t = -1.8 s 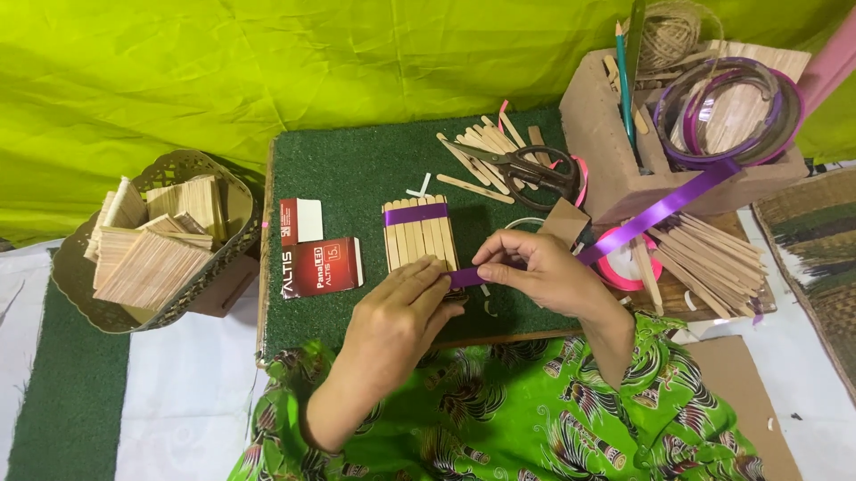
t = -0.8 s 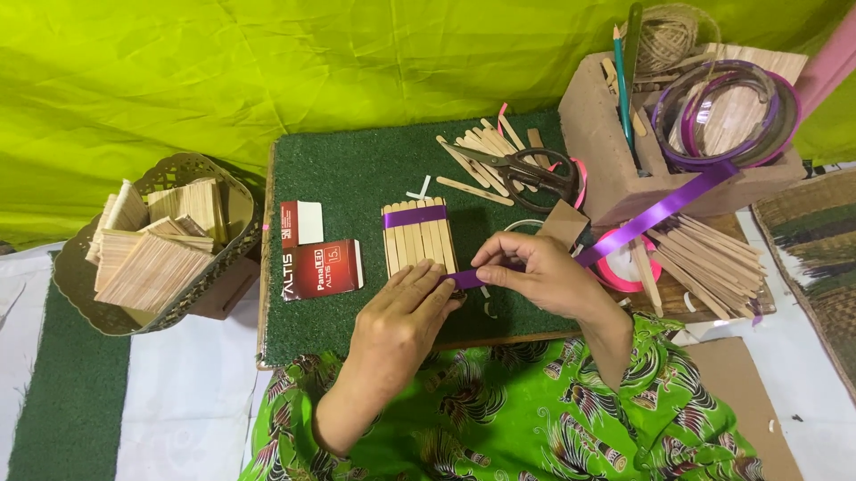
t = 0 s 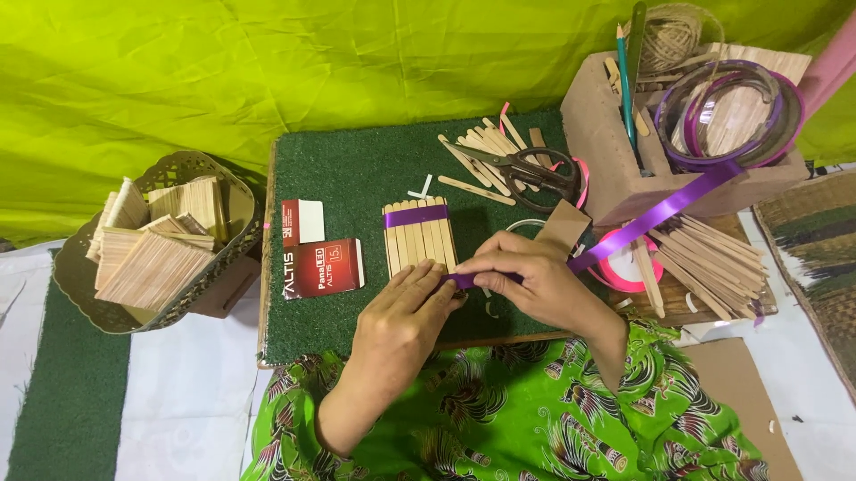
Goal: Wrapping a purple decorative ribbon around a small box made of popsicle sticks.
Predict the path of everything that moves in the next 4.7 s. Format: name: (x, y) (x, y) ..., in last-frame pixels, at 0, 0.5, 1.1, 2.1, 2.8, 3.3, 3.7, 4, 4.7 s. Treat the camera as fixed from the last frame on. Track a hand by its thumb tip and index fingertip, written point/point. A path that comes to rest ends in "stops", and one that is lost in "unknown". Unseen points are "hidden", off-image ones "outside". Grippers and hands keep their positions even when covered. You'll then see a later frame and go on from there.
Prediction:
left hand: (450, 303)/(450, 280) (449, 302)/(449, 281) (444, 304)/(439, 293) (413, 307)/(401, 285) (430, 300)/(426, 279) (444, 299)/(445, 279) (445, 297)/(448, 280) (444, 296)/(448, 279) (421, 303)/(426, 290)
right hand: (478, 281)/(459, 271) (474, 296)/(455, 282) (460, 311)/(454, 283) (456, 300)/(454, 286) stops

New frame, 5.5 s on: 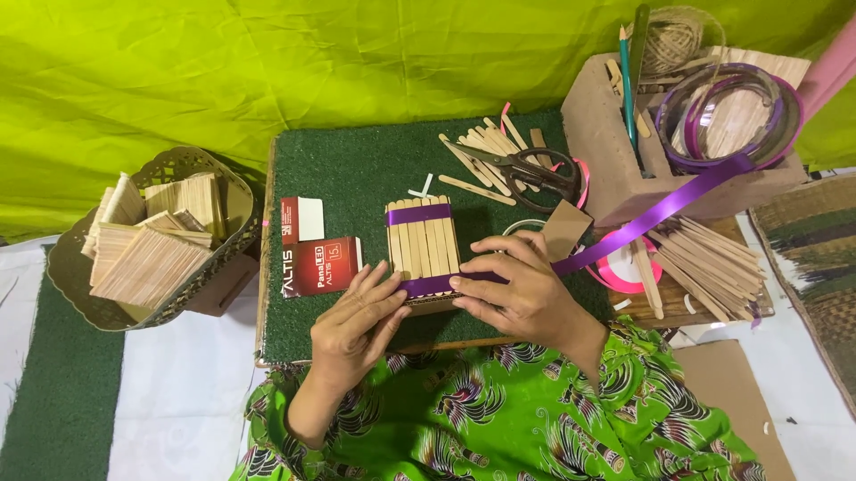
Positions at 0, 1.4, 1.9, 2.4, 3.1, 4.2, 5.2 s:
left hand: (404, 303)/(405, 296) (429, 305)/(418, 274) (420, 309)/(386, 282) (430, 307)/(410, 277) (435, 311)/(437, 273) (439, 313)/(446, 280) (431, 305)/(425, 276)
right hand: (457, 294)/(457, 285) (458, 300)/(454, 284) (458, 300)/(455, 284) (456, 301)/(453, 285) (458, 300)/(454, 283) (464, 322)/(465, 297) (458, 304)/(459, 280)

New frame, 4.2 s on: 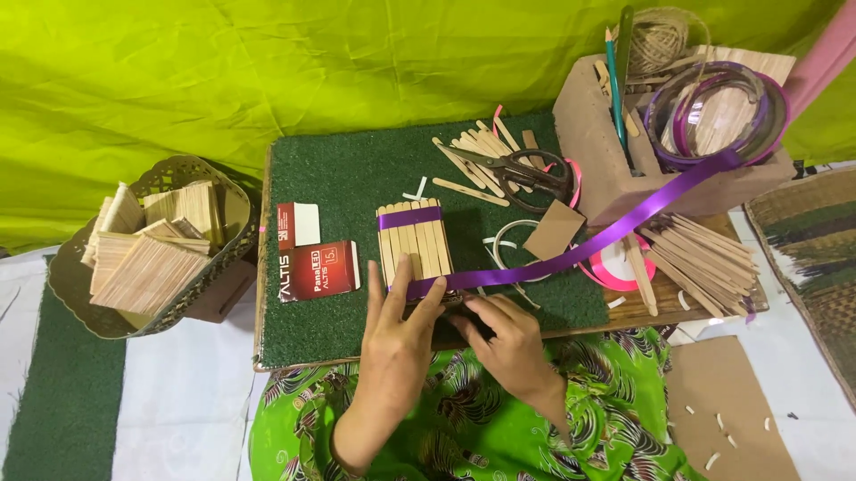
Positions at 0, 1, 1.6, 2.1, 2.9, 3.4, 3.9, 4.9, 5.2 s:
purple satin ribbon: (570, 258) (573, 248) (568, 227) (558, 227) (547, 231) (548, 234) (567, 231) (574, 241) (574, 242)
left hand: (434, 315)/(440, 281) (425, 306)/(419, 278) (417, 315)/(408, 286) (406, 317)/(394, 289) (392, 320)/(373, 291) (393, 316)/(383, 292) (395, 315)/(388, 287) (407, 311)/(408, 283) (408, 310)/(408, 285)
right hand: (459, 323)/(459, 298) (452, 305)/(452, 281) (448, 312)/(439, 291) (454, 309)/(458, 281) (448, 307)/(450, 280) (454, 313)/(451, 286) (477, 271)/(476, 249) (483, 273)/(479, 275) (482, 275)/(477, 279)

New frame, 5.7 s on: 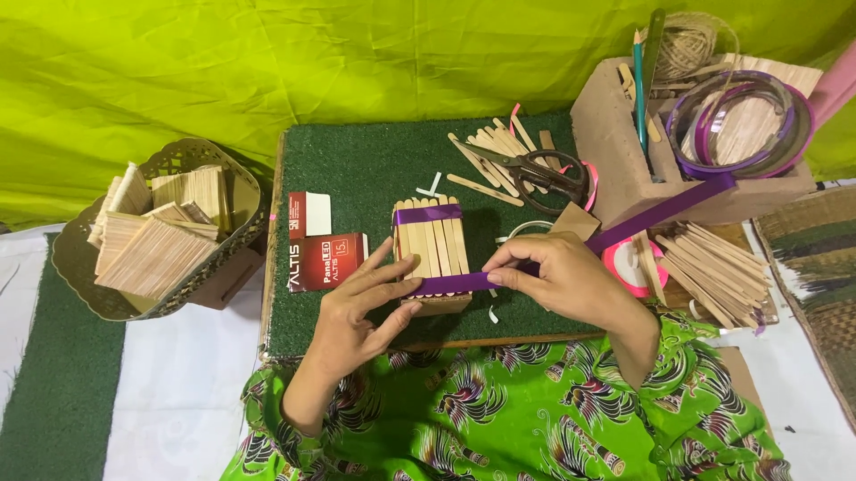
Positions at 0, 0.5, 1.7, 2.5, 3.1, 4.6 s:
purple satin ribbon: (591, 243) (589, 243) (588, 247) (583, 248) (579, 251) (572, 250)
right hand: (494, 275)/(491, 277) (494, 276)/(490, 278) (494, 275)/(491, 279) (494, 278)/(475, 278) (506, 279)/(467, 287) (490, 279)/(442, 286)

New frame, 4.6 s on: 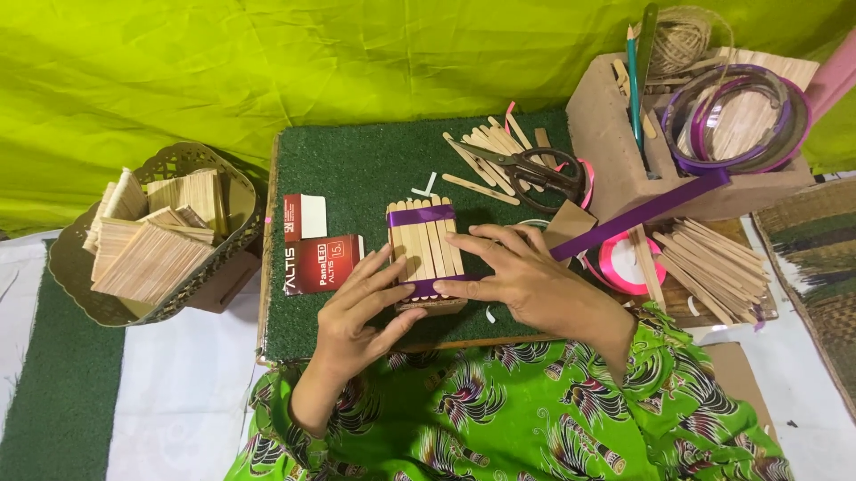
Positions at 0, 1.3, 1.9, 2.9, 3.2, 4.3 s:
left hand: (422, 304)/(413, 289) (421, 303)/(415, 292) (416, 308)/(399, 292) (427, 305)/(429, 290) (428, 306)/(428, 293) (454, 299)/(448, 293)
right hand: (487, 279)/(439, 287) (452, 306)/(433, 291) (453, 306)/(434, 292) (452, 307)/(433, 293) (455, 303)/(444, 285) (480, 290)/(471, 292)

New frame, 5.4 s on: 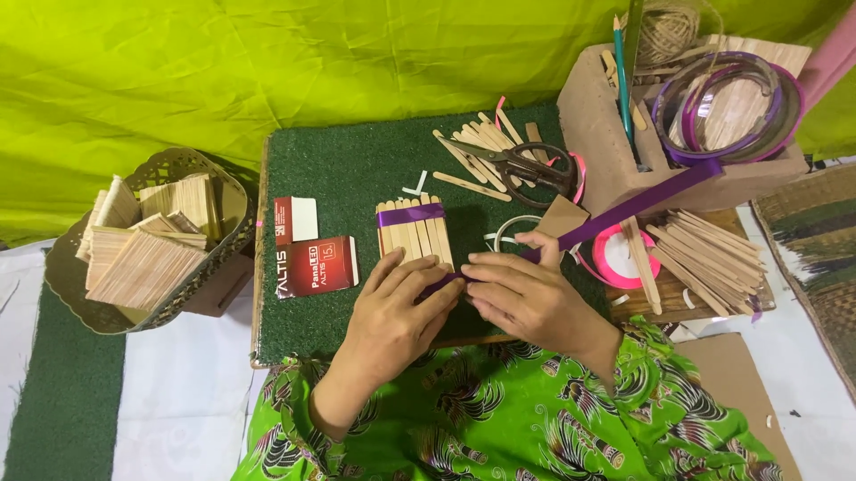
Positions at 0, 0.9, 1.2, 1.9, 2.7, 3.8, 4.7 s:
popsicle stick box: (415, 247) (412, 246) (407, 243) (400, 238) (404, 231) (434, 241) (430, 245)
purple satin ribbon: (568, 239) (564, 234) (562, 230) (551, 217) (550, 214) (551, 219) (548, 222)
left hand: (454, 292)/(460, 282) (448, 295)/(457, 279) (444, 290)/(454, 276) (428, 277)/(436, 259) (427, 271)/(435, 248) (426, 296)/(416, 271) (427, 298)/(412, 285)
right hand: (473, 288)/(469, 289) (444, 313)/(454, 295) (441, 304)/(450, 295) (430, 306)/(433, 289) (433, 295)/(444, 264) (470, 286)/(470, 264) (483, 294)/(487, 274)

